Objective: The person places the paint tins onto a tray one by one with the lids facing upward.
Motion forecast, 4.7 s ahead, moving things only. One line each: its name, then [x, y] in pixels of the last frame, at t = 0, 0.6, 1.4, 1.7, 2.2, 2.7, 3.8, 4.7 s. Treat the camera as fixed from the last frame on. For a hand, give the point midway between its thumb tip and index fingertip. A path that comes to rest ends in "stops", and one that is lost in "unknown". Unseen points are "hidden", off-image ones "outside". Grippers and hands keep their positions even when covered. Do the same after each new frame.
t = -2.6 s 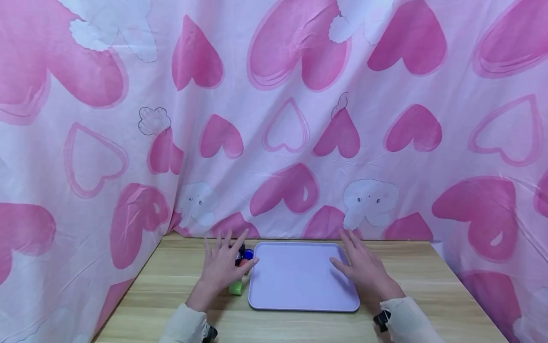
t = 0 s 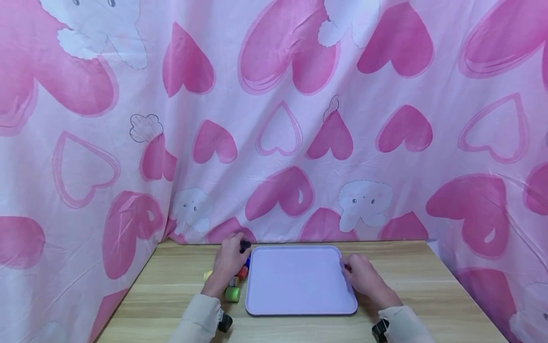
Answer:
black paint tin: [245, 245] [254, 246] [257, 249] stops
bright blue paint tin: [247, 263] [247, 263] [247, 263] [247, 263] [247, 263] [244, 257] [248, 250] [266, 244]
left hand: [248, 247] [257, 249] [259, 250] [253, 242] [247, 256] [247, 260] [252, 250] [270, 246]

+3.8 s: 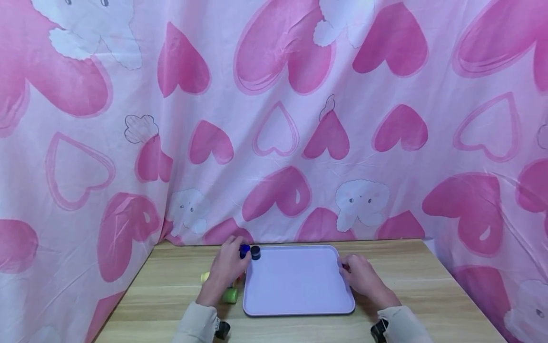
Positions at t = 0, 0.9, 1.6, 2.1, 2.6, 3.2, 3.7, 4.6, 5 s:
bright blue paint tin: [245, 251] [263, 245] [266, 251] stops
magenta paint tin: [222, 258] [222, 258] [222, 258] [222, 258] [222, 258] [222, 258] [222, 256] [233, 249] [243, 250]
left hand: [249, 250] [267, 246] [268, 253] [262, 248] [242, 249] [223, 256] [222, 257] [234, 252] [246, 254]

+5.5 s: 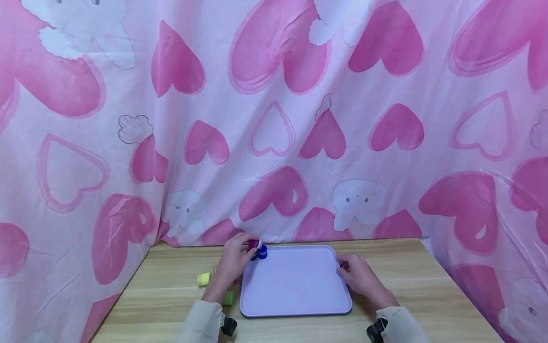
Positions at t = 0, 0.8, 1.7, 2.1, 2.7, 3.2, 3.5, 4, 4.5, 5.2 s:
magenta paint tin: [254, 244] [270, 245] [271, 250] stops
dark violet paint tin: [228, 265] [228, 265] [228, 265] [228, 265] [228, 265] [231, 262] [231, 262] [233, 260] [236, 253] [257, 240]
left hand: [258, 246] [276, 246] [275, 251] [260, 247] [236, 249] [231, 264] [231, 264] [234, 263] [238, 256] [258, 244]

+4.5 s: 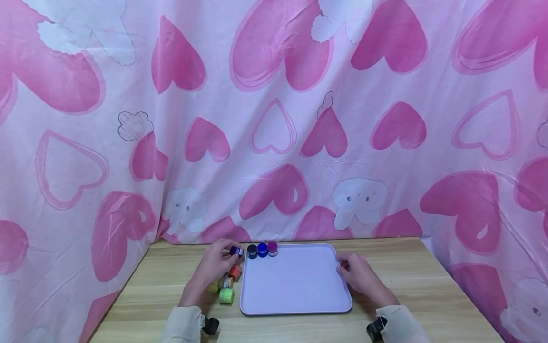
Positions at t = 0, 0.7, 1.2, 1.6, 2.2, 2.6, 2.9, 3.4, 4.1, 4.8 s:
dark violet paint tin: [236, 252] [258, 239] [276, 240] [282, 245] [284, 251] stops
left hand: [238, 254] [259, 242] [278, 242] [284, 249] [286, 253] [286, 251] [284, 250] [262, 249] [235, 256] [240, 269]

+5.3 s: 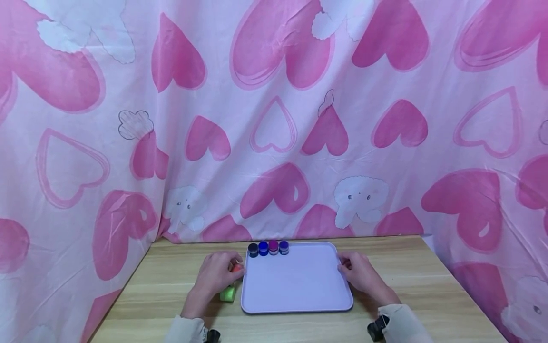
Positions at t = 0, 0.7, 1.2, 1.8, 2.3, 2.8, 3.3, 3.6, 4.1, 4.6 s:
red-orange paint tin: [236, 268] [239, 261] [248, 256] [251, 258] stops
left hand: [242, 270] [244, 260] [252, 258] [254, 260] [253, 260] [245, 257] [231, 260] [228, 263] stops

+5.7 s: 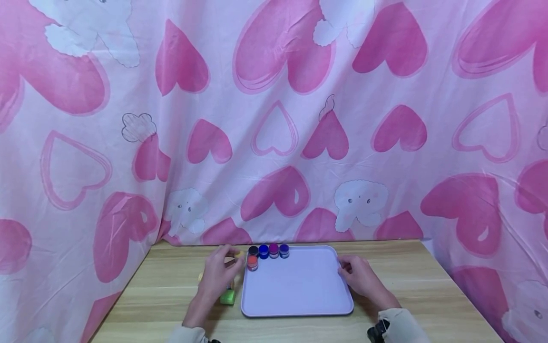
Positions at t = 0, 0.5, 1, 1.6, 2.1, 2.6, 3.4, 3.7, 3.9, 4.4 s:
ochre paint tin: [240, 256] [251, 252] [262, 252] [266, 256] [264, 259] stops
left hand: [242, 257] [254, 255] [263, 255] [268, 260] [265, 265] [265, 265] [244, 261] [235, 261] [229, 263] [210, 265]

